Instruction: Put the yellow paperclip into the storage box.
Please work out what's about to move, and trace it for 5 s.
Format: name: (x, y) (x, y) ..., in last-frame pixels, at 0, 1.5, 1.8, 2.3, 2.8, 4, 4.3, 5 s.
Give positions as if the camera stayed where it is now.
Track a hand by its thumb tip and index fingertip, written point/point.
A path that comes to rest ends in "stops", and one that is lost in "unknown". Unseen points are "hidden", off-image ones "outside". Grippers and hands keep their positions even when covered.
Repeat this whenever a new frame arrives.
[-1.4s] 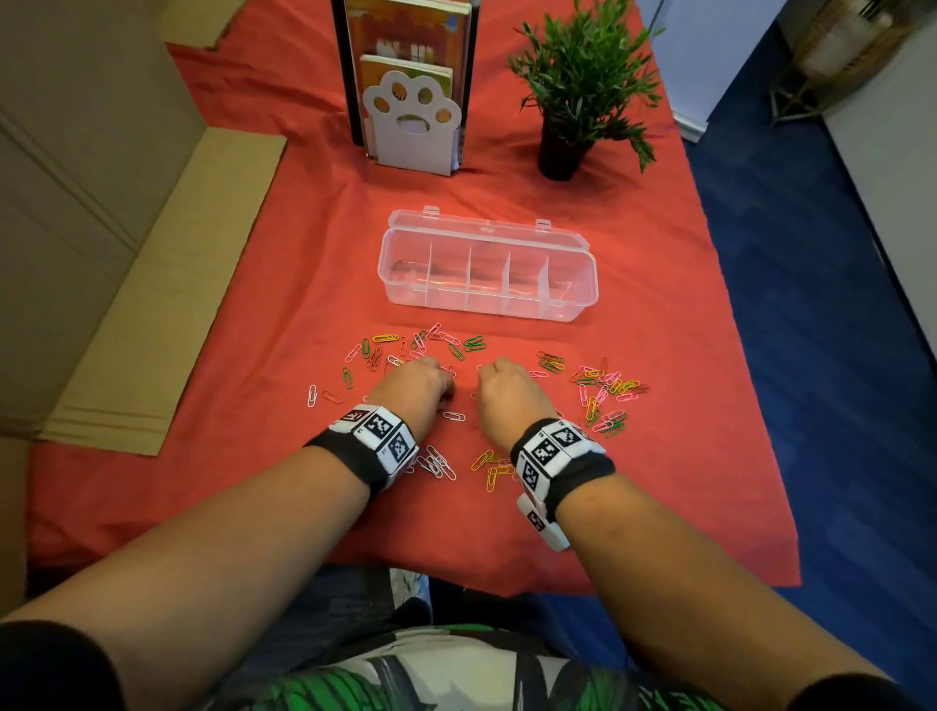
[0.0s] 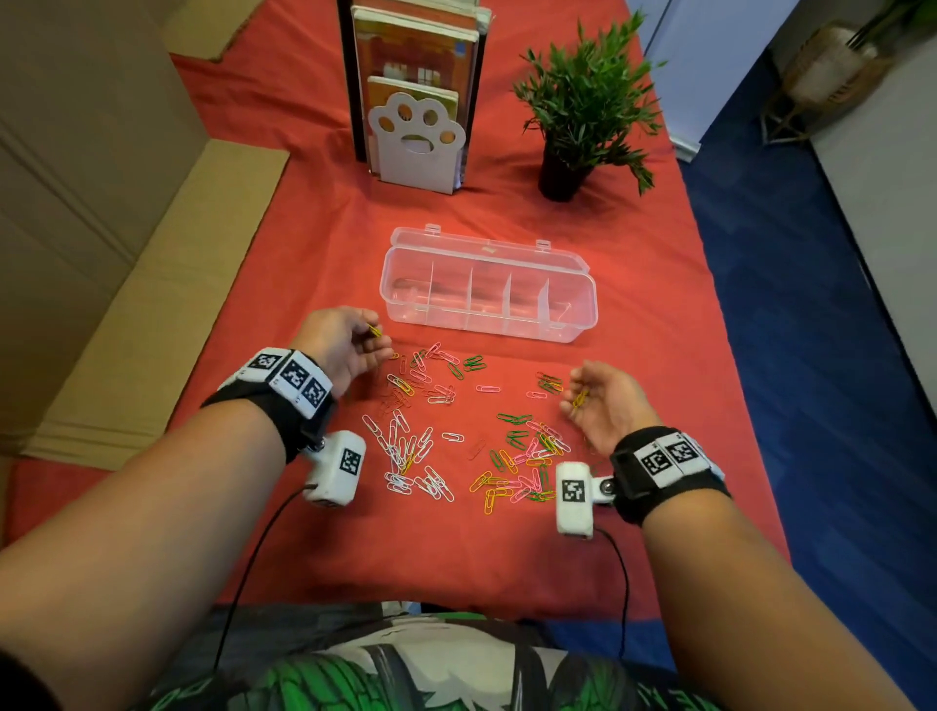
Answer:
bunch of yellow paperclips: (376, 333) (387, 377) (389, 389) hidden hidden hidden hidden hidden
left hand: (360, 331)/(376, 320) (384, 356)/(404, 357) (398, 364)/(423, 369) (407, 387)/(417, 373) (409, 387)/(404, 384) (477, 463)/(475, 467) (473, 479)/(475, 474) (473, 465)/(466, 469)
right hand: (577, 372)/(574, 376) (551, 438)/(548, 440) (538, 456)/(516, 454) (525, 468)/(517, 456) (516, 462)/(503, 442) (535, 469)/(526, 449) (555, 437)/(540, 433) (543, 482)/(532, 472)

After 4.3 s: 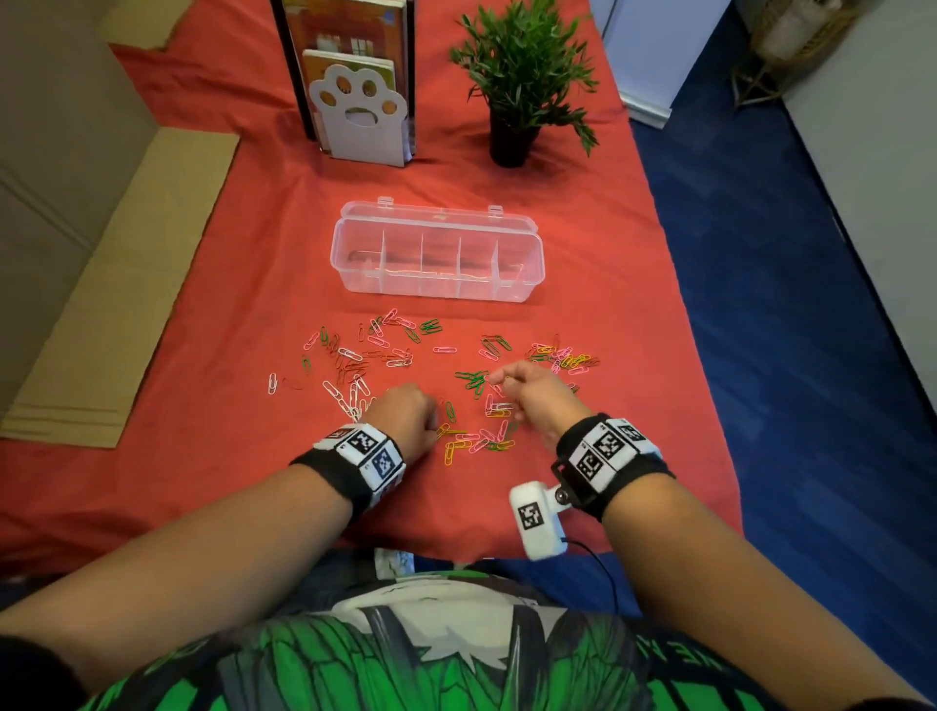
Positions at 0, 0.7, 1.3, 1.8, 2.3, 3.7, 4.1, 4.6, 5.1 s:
bunch of yellow paperclips: hidden hidden (384, 396) (339, 392) (356, 417) (361, 412) (381, 392) hidden hidden
left hand: (431, 432)/(434, 429) (430, 419)/(425, 424) (371, 399)/(371, 398) (330, 393)/(344, 379) (351, 404)/(349, 400) (344, 417)/(343, 425) (382, 377)/(400, 376) (495, 411)/(501, 401) (477, 408)/(473, 404)
right hand: (506, 387)/(490, 383) (499, 431)/(489, 423) (464, 439)/(457, 438) (464, 430)/(461, 431) (475, 442)/(458, 428) (470, 385)/(466, 386) (532, 365)/(525, 350) (537, 402)/(524, 403) (512, 399)/(529, 395)

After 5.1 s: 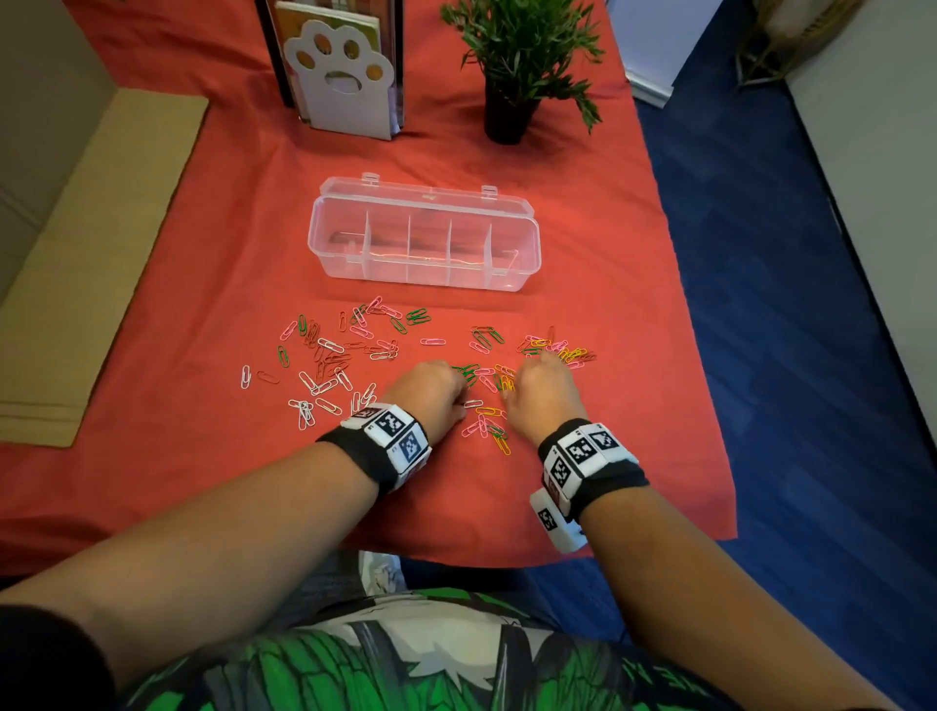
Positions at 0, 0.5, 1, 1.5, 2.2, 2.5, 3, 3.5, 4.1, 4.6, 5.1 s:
bunch of yellow paperclips: hidden hidden (432, 377) (337, 239) (344, 244) stops
bunch of yellow paperclips: (527, 377) (525, 379) (527, 386) (473, 332) hidden hidden hidden hidden hidden hidden hidden
bunch of yellow paperclips: hidden hidden hidden hidden hidden hidden hidden hidden hidden (564, 354) (541, 358)
left hand: (466, 405)/(461, 400) (483, 413)/(486, 412) (435, 365)/(447, 366) (331, 208)/(335, 203) (290, 334)/(293, 315) (355, 372)/(370, 361) (477, 427)/(493, 413) (504, 369)/(519, 366) (474, 360)/(476, 357) (497, 368)/(512, 361) (468, 377)/(472, 369)
right hand: (503, 395)/(522, 391) (525, 384)/(530, 377) (516, 356)/(518, 367) (483, 334)/(457, 313) (374, 215)/(355, 190) (448, 296)/(433, 293) (503, 452)/(515, 447) (565, 432)/(559, 414) (572, 385)/(561, 389) (583, 352)/(572, 348) (547, 365)/(540, 364)

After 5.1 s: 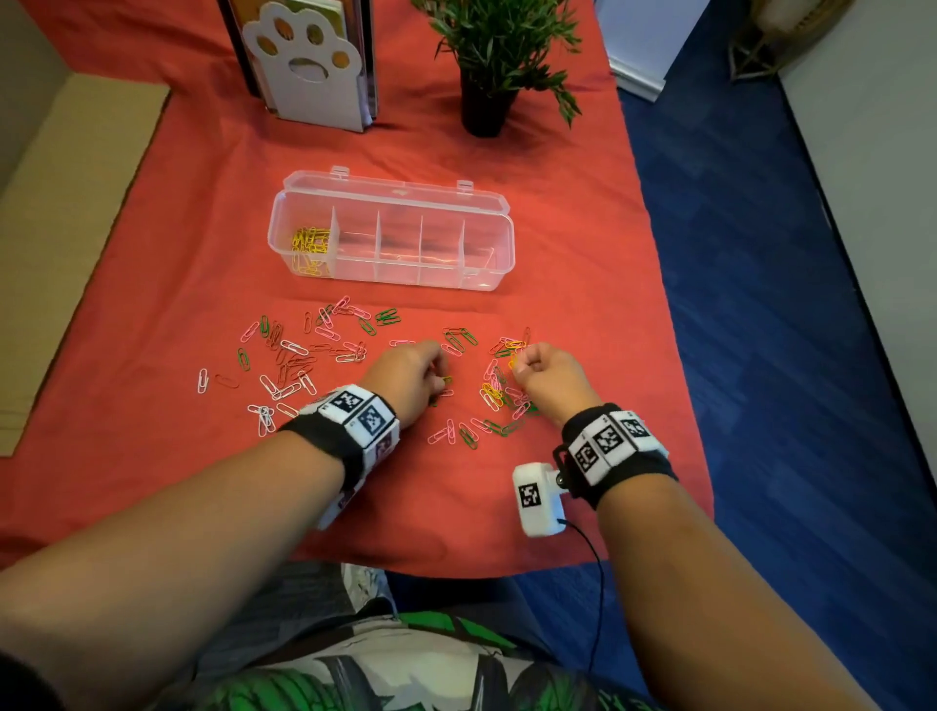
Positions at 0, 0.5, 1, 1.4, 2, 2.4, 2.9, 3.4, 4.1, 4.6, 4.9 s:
bunch of yellow paperclips: (445, 381) hidden hidden hidden (410, 375) (386, 376) (378, 356) (343, 336) hidden hidden hidden
bunch of yellow paperclips: (514, 361) (535, 388) (524, 382) (514, 376) (499, 367) (490, 369) (478, 370) (428, 339) (324, 225) hidden hidden
left hand: (438, 380)/(443, 372) (423, 361)/(430, 363) (469, 363)/(477, 356) (485, 388)/(481, 380) (405, 360)/(415, 360) (383, 383)/(411, 354) (374, 370)/(388, 347) (332, 312)/(353, 313) (239, 236)/(245, 202) (274, 366)/(285, 357) (304, 427)/(306, 416)
right hand: (520, 368)/(513, 367) (517, 368)/(513, 364) (521, 378)/(523, 380) (518, 351)/(513, 339) (492, 349)/(485, 349) (478, 378)/(502, 382) (461, 360)/(467, 348) (436, 324)/(409, 317) (334, 240)/(312, 220) (346, 264)/(327, 263) (378, 386)/(373, 392)

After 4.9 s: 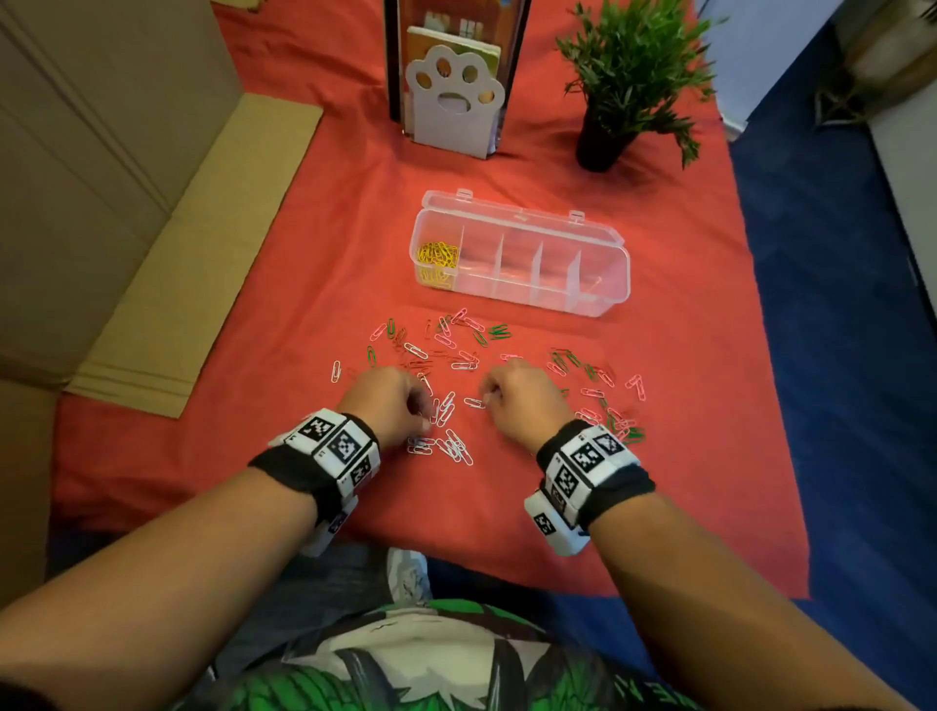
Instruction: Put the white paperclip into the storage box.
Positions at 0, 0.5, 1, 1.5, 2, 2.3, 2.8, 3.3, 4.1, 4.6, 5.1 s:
bunch of white paperclips: hidden hidden hidden hidden hidden hidden (436, 402) (440, 407) (453, 401) (451, 389) hidden
bunch of white paperclips: hidden hidden (466, 435) (466, 447) (472, 435) (476, 428) (545, 427) hidden hidden hidden hidden
left hand: (426, 426)/(429, 416) (423, 440)/(433, 438) (412, 414)/(423, 403) (425, 443)/(419, 439) (426, 439)/(412, 429) (425, 442)/(411, 435) (441, 379)/(450, 392) (426, 394)/(448, 395) (455, 406)/(445, 412) (452, 385)/(471, 389) (454, 383)/(465, 388)
right hand: (494, 396)/(486, 401) (480, 425)/(470, 415) (479, 437)/(471, 423) (474, 434)/(471, 440) (481, 448)/(470, 431) (488, 430)/(484, 432) (542, 406)/(533, 407) (495, 461)/(484, 439) (499, 465)/(494, 453) (593, 413)/(589, 414) (596, 411)/(585, 404)

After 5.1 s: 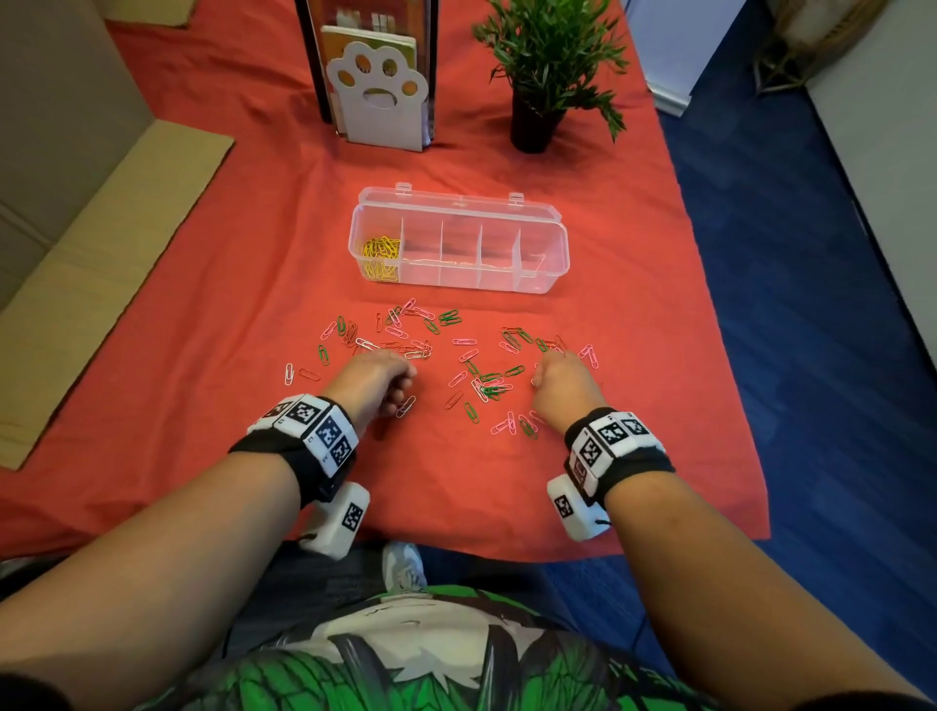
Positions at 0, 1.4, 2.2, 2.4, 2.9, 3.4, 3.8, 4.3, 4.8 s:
bunch of white paperclips: hidden hidden (409, 359) (406, 293) (417, 252) stops
bunch of white paperclips: hidden hidden (500, 376) (500, 366) (496, 308) hidden hidden hidden hidden
left hand: (404, 370)/(413, 373) (412, 350)/(409, 354) (412, 340)/(434, 337) (419, 272)/(427, 270) (389, 253)/(401, 235) (326, 381)/(321, 337) (370, 404)/(338, 339) (394, 377)/(405, 359) (406, 386)/(402, 375)
right hand: (549, 382)/(539, 377) (434, 410)/(425, 405) (492, 361)/(472, 347) (504, 370)/(478, 352) (506, 299)/(484, 294) (429, 226)/(410, 189) (398, 371)/(357, 340) (489, 360)/(470, 354) (473, 369)/(461, 358)

